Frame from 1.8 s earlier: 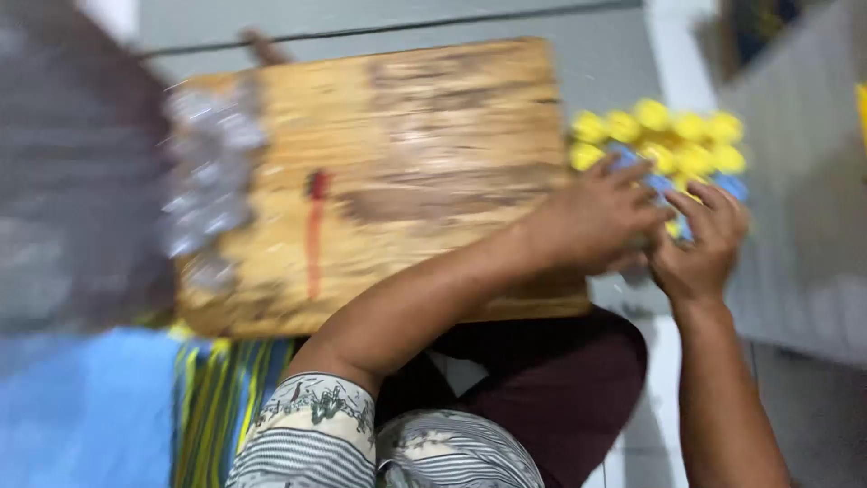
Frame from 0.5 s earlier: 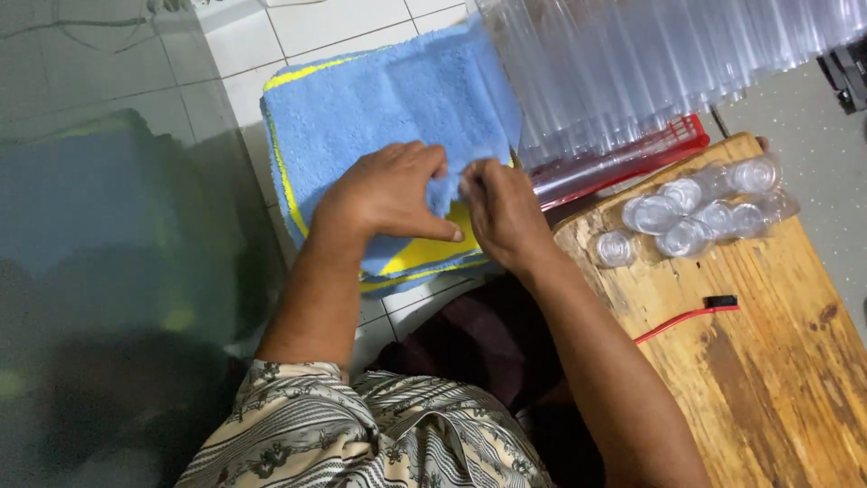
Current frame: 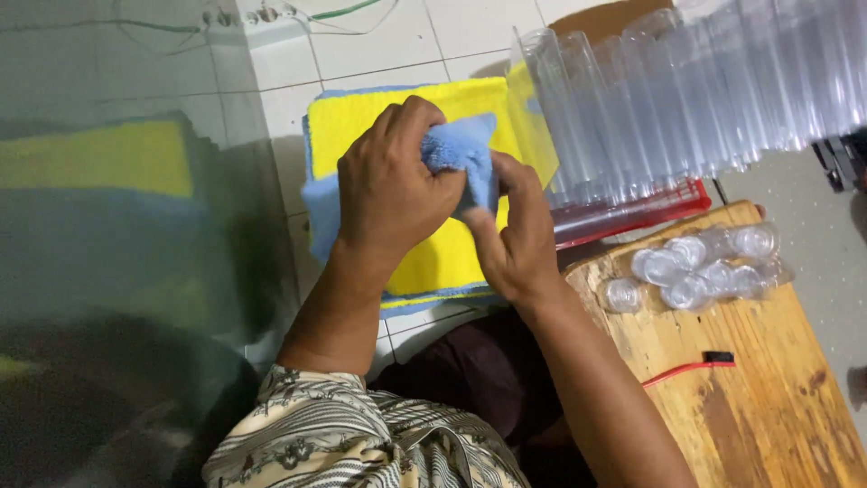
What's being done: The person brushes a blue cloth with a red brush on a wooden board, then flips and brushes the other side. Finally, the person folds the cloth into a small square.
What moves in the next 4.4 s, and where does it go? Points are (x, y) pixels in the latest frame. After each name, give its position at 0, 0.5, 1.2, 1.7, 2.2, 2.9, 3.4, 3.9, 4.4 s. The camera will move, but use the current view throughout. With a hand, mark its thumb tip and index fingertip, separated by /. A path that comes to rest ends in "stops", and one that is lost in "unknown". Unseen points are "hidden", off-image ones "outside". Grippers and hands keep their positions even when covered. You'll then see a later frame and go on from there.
blue cloth: (440, 156) (644, 337) outside (704, 465) (744, 474) (750, 479) (750, 479) (705, 460) (700, 458)
red brush: (688, 366) (688, 366) (688, 366) (688, 366) (694, 371) (703, 378) (807, 471) outside outside
left hand: (447, 158)/(442, 126) (537, 251)/(564, 234) outside (742, 355)/(741, 354) (719, 363)/(720, 356) (706, 371)/(727, 341) (809, 446)/(816, 419) (771, 379)/(789, 369) (766, 341)/(766, 336)
right hand: (475, 203)/(484, 161) (729, 398)/(724, 371) outside outside (809, 480)/(832, 482) outside (705, 455)/(782, 457) outside outside

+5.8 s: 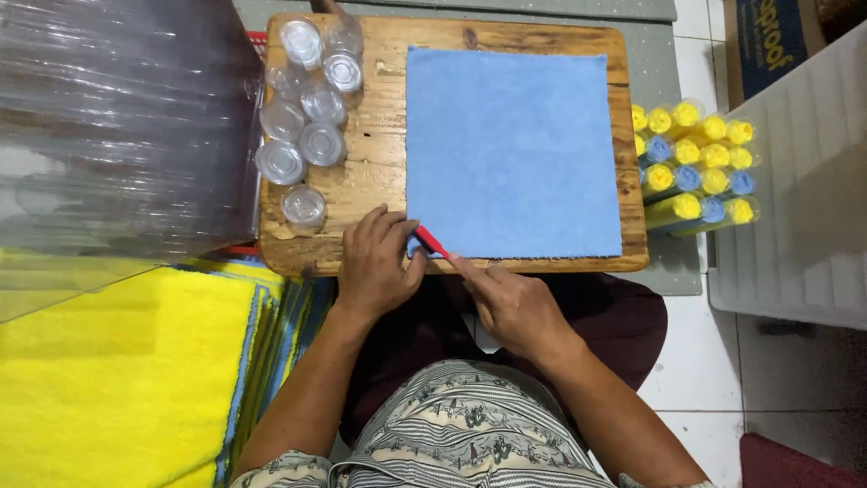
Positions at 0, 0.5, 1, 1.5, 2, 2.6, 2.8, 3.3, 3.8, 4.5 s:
red brush: (448, 256) (582, 264) (474, 242) (594, 244) (464, 228) (630, 230) (581, 207) (522, 214) (555, 195) (624, 209)
left hand: (420, 253)/(416, 224) (423, 249)/(414, 229) (428, 250)/(426, 231) (428, 250)/(422, 234) (436, 241)/(426, 217) (437, 241)/(423, 219) (437, 230)/(426, 210) (437, 231)/(423, 206) (439, 211)/(427, 192) (442, 212)/(427, 192)
right hand: (472, 283)/(454, 259) (594, 296)/(580, 261) (498, 274)/(481, 251) (607, 279)/(594, 248) (488, 264)/(467, 239) (642, 263)/(632, 235) (596, 249)/(585, 220) (541, 247)/(522, 224) (569, 233)/(560, 212) (636, 241)/(624, 217)

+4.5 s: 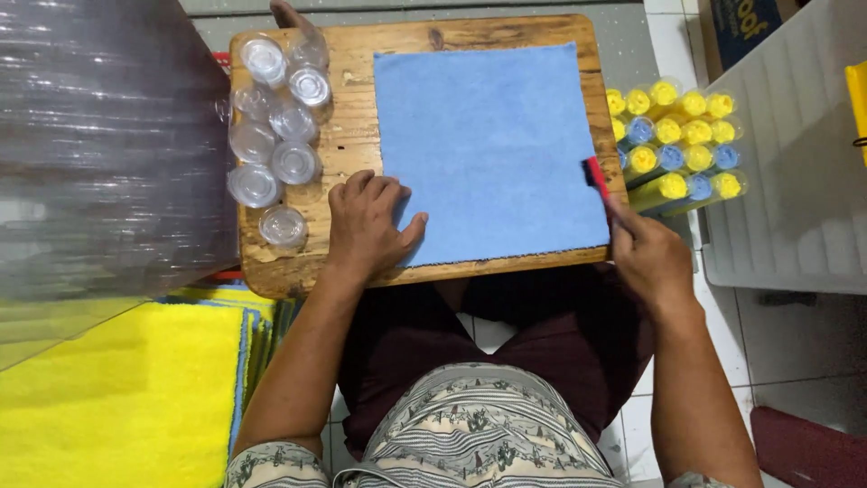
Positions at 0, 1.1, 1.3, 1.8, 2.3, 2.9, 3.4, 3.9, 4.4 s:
red brush: (606, 195) (595, 160) (462, 178) (561, 169) (481, 161) (576, 164) (448, 164) (594, 147) (438, 146)
left hand: (422, 216)/(406, 197) (419, 203)/(404, 180) (422, 198)/(409, 172) (420, 202)/(407, 172) (423, 184)/(411, 165) (422, 183)/(409, 161) (426, 184)/(410, 159) (424, 183)/(412, 157) (424, 172)/(407, 142)
right hand: (620, 226)/(606, 203) (609, 200)/(599, 165) (480, 210)/(460, 182) (578, 200)/(563, 174) (504, 198)/(485, 172) (589, 192)/(576, 174) (471, 193)/(449, 168) (608, 177)/(593, 151) (464, 179)/(440, 152)

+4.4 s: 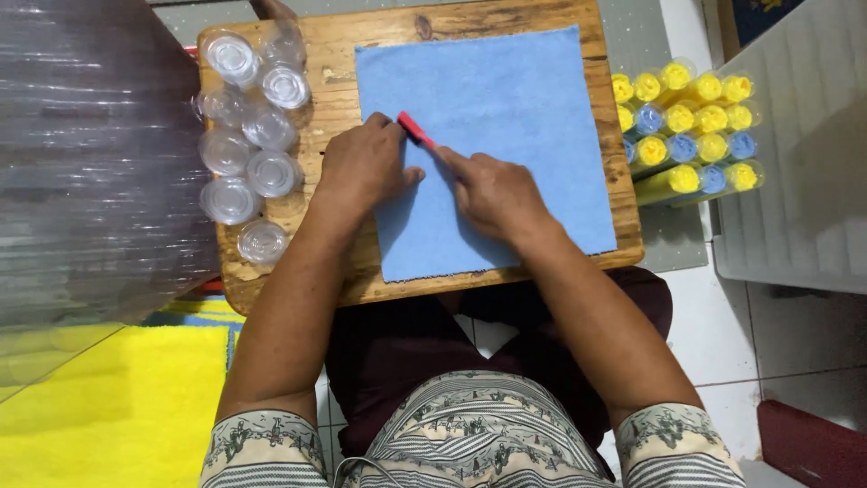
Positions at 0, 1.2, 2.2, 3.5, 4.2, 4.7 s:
red brush: (431, 145) (526, 119) (561, 105) (530, 76) (598, 76) (444, 84)
left hand: (416, 173)/(398, 139) (418, 158)/(400, 126) (424, 143)/(404, 117) (426, 132)/(401, 93) (434, 127)/(401, 89) (428, 113)/(402, 78)
right hand: (460, 181)/(433, 152) (547, 156)/(528, 134) (580, 139)/(560, 111) (553, 114)/(534, 83) (609, 106)/(599, 80) (468, 118)/(444, 90)

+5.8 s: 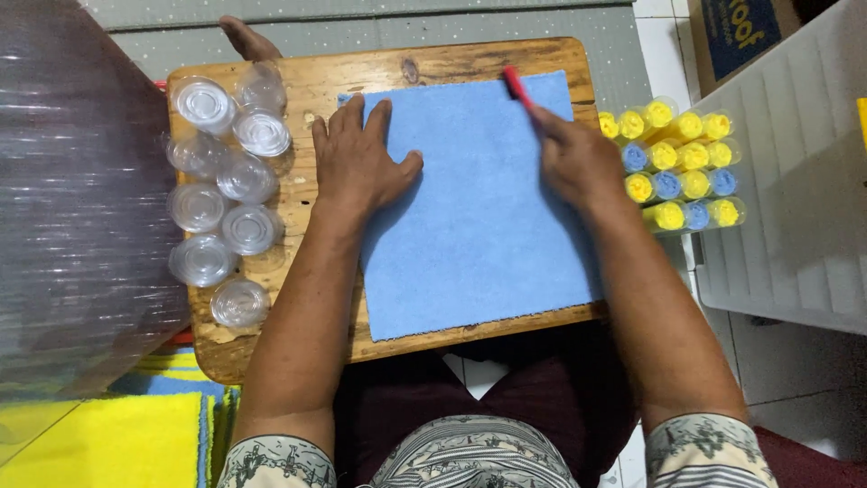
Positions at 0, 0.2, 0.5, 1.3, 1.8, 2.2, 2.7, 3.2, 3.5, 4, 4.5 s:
red brush: (530, 106) (591, 100) (565, 108) (435, 296) (399, 126) (403, 113) (429, 205) (422, 102) (461, 280) (437, 79) (480, 268)
left hand: (419, 157)/(386, 104) (419, 158)/(386, 106) (423, 158)/(399, 112) (436, 365)/(407, 326) (432, 357)/(407, 325) (441, 368)/(410, 328) (457, 356)/(429, 314) (462, 363)/(431, 316) (473, 350)/(442, 306) (473, 351)/(444, 307) (495, 350)/(461, 303)
right hand: (550, 138)/(530, 112) (602, 127)/(592, 101) (575, 148)/(576, 105) (470, 293)/(436, 289) (431, 125)/(403, 117) (432, 125)/(415, 111) (449, 207)/(439, 201) (456, 114)/(436, 101) (501, 278)/(464, 270) (461, 81)/(447, 67) (520, 264)/(486, 258)

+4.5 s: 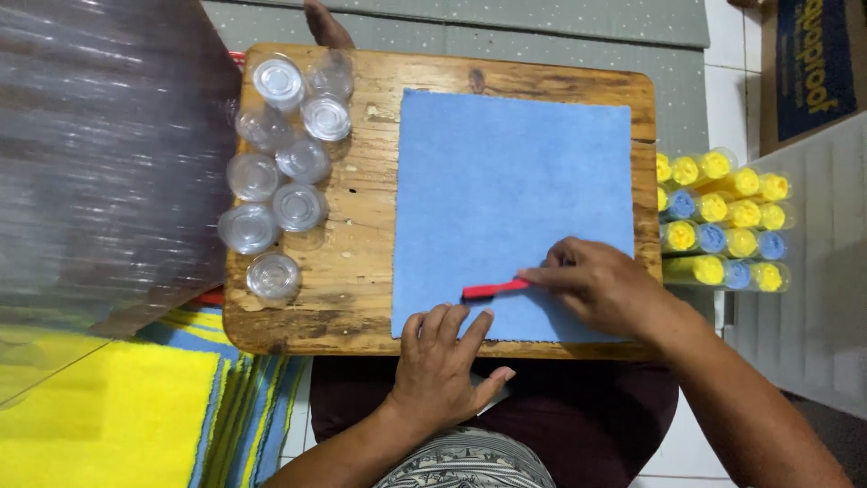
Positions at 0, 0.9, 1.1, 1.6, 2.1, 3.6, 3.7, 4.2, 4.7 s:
red brush: (511, 286) (524, 182) (528, 293) (534, 107) (544, 276) (577, 129) (577, 107) (576, 288) (583, 124)
left hand: (513, 370)/(486, 317) (521, 374)/(497, 320) (535, 372)/(509, 313) (531, 371)/(508, 314) (562, 373)/(537, 311) (571, 369)/(551, 308) (573, 371)/(553, 307) (594, 376)/(571, 307) (587, 375)/(568, 308)
right hand: (552, 289)/(519, 277) (566, 204)/(542, 187) (562, 298)/(537, 286) (558, 114)/(546, 100) (582, 285)/(555, 268) (597, 138)/(588, 125) (599, 118)/(589, 100) (616, 297)/(587, 279) (607, 136)/(598, 120)

